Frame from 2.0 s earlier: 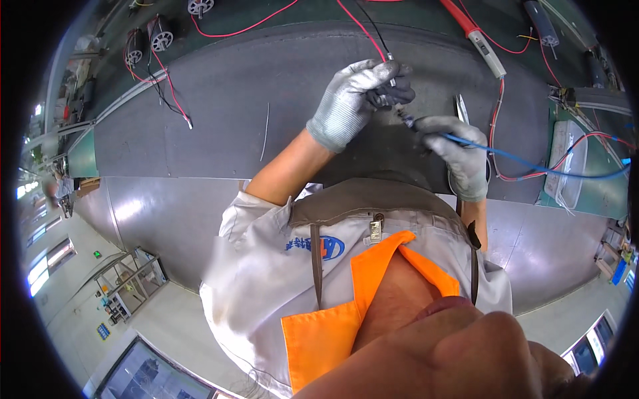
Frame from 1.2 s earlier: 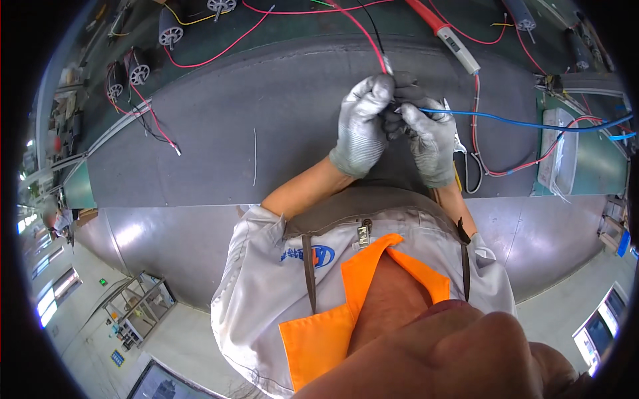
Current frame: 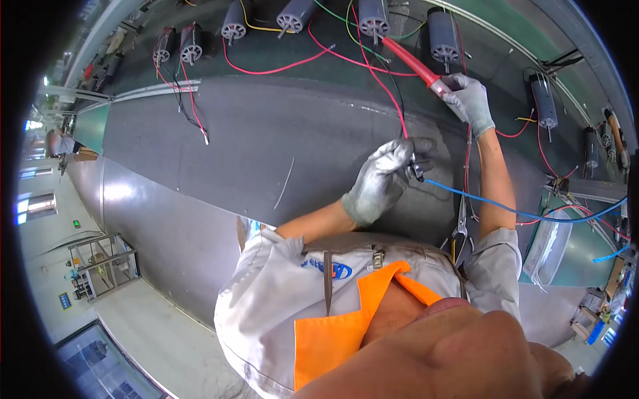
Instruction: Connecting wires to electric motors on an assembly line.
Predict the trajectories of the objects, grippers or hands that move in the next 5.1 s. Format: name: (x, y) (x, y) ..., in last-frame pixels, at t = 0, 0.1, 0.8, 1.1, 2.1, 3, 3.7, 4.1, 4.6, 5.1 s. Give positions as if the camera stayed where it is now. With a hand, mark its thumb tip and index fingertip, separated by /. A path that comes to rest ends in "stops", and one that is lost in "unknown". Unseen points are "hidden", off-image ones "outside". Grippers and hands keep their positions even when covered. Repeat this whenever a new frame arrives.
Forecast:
blue test cable with clip: (484, 200) (483, 201) (541, 175) stops
red and white test probe: (433, 82) (448, 92) (517, 179) stops
small gray motor with wires: (236, 19) (236, 19) hidden hidden (208, 126) (229, 139) stops
large gray motor with wires: (443, 36) (443, 36) (443, 36) (443, 36) (368, 111) (395, 167) (375, 175) (370, 188) (365, 195) (373, 191)
small gray motor with wires: (296, 13) (296, 13) hidden hidden hidden hidden hidden (356, 5) (301, 13) (299, 20)
red and black motor leads: (393, 100) (400, 107) (365, 122) (365, 122) hidden hidden hidden hidden hidden hidden
left hand: (403, 145)/(426, 144) (409, 144)/(432, 145) (304, 187)/(298, 157) (240, 236)/(232, 217) (218, 152)/(198, 115) (382, 170)/(381, 148) (326, 163)/(324, 155) (395, 17)/(354, 13) (294, 14)/(294, 15) (327, 136)/(325, 122)
right hand: (447, 95)/(446, 82) (463, 110)/(464, 96) (431, 205)/(430, 191) (305, 82)/(312, 53) (358, 145)/(352, 142) (395, 239)/(394, 230) (370, 143)/(360, 114) (366, 147)/(344, 133) (372, 155)/(359, 141) (400, 165)/(384, 135)

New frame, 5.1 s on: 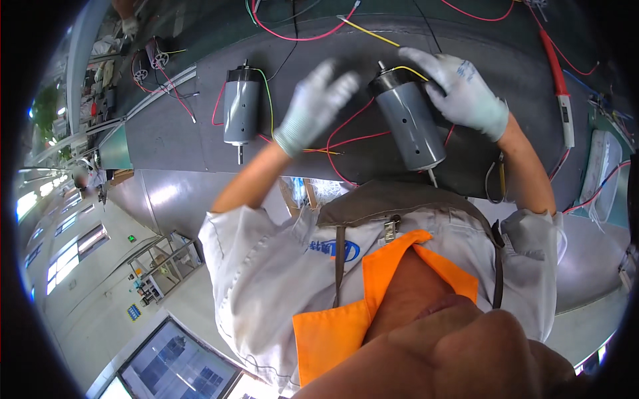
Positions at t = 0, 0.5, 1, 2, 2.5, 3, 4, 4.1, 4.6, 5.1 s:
large gray motor with wires: (408, 120) (416, 134) (411, 120) (388, 114) (388, 102) (375, 109) (391, 115) (393, 114) (391, 124) (410, 135)
white zip tie: hidden hidden hidden hidden hidden hidden hidden (479, 133) (383, 76) (435, 80)
left hand: (339, 69)/(334, 57) (356, 117)/(364, 107) (352, 116)/(357, 105) (374, 80)/(367, 102) (370, 73)/(372, 91) (358, 61)/(358, 85) (391, 83)/(357, 90) (393, 81)/(358, 87) (379, 73)/(383, 85) (420, 91)/(422, 87)
right hand: (429, 83)/(400, 52) (479, 144)/(447, 104) (499, 115)/(495, 105) outside (372, 180)/(368, 152) (539, 148)/(535, 127) (605, 236)/(611, 221) (549, 166)/(548, 148) (407, 91)/(404, 77) (449, 94)/(440, 80)

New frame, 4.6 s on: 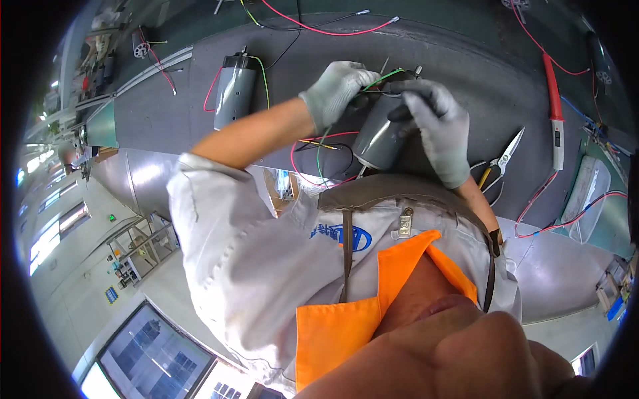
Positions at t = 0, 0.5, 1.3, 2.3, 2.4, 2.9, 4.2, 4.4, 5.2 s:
yellow-handled scissors: (500, 162) (500, 162) (500, 162) (500, 162) (500, 162) (499, 168) (510, 172) (516, 175) (516, 175)
large gray motor with wires: (385, 128) (404, 141) (417, 142) (420, 144) (413, 146) (424, 148) (439, 164) (425, 157) outside
white zip tie: (384, 80) (436, 91) (452, 101) (456, 108) (456, 124) (489, 111) hidden hidden hidden
left hand: (381, 76)/(383, 88) (420, 99)/(422, 96) (442, 101)/(446, 92) (448, 119)/(445, 113) (431, 117)/(436, 110) (441, 123)/(448, 107) (342, 161)/(357, 144) (363, 161)/(368, 111) (319, 69)/(339, 56)
right hand: (408, 99)/(406, 84) (449, 107)/(442, 92) (456, 105)/(449, 87) (482, 87)/(467, 84) (486, 107)/(473, 114) (506, 146)/(521, 135) (492, 183)/(514, 167) (452, 167)/(449, 154) (474, 114)/(465, 95)

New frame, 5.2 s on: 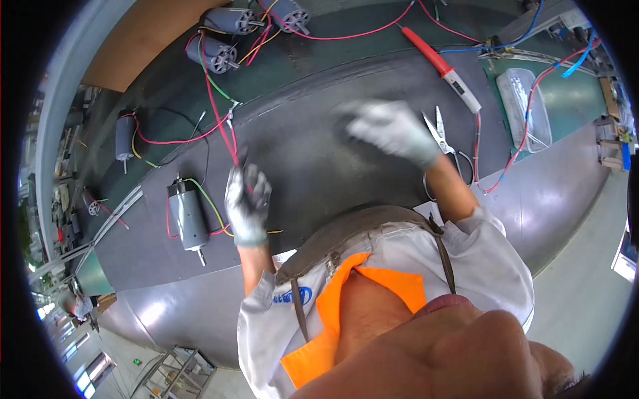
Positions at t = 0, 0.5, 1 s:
blue test cable with clip: (464, 49) (460, 98) (417, 145)
left hand: (233, 170)/(244, 151) (297, 157)/(306, 144) (296, 130)/(309, 124)
right hand: (365, 130)/(352, 119) (399, 126)/(396, 120) (345, 148)/(319, 114)

